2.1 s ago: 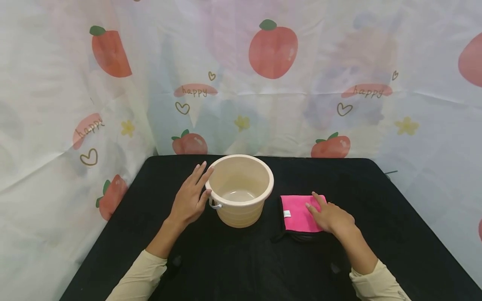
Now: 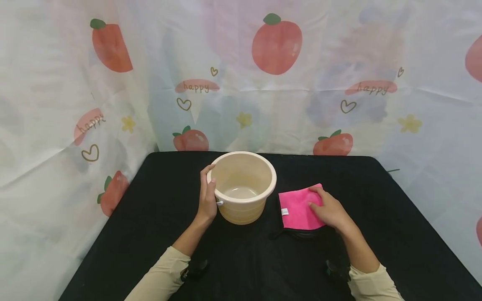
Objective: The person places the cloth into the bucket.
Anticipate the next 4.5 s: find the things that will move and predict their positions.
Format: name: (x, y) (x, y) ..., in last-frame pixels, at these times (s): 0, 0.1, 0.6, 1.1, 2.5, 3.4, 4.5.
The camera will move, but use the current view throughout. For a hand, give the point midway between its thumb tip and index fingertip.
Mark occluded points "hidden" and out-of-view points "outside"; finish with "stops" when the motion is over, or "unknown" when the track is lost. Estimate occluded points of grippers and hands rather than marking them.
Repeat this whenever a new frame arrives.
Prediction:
pink cloth with black trim: (303, 208) (303, 208) (302, 205) (305, 198) (323, 170) (308, 157) (277, 163)
right hand: (317, 196) (318, 196) (316, 190) (319, 183) (343, 153) (330, 140) (295, 144)

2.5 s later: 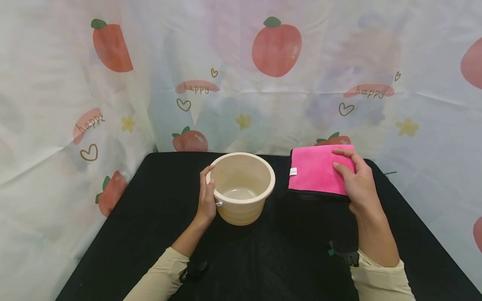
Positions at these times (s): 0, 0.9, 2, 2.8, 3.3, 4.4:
pink cloth with black trim: (322, 171) (307, 159) (276, 164) (262, 168) (255, 173) (238, 184)
right hand: (341, 154) (329, 142) (294, 145) (277, 152) (270, 157) (264, 162)

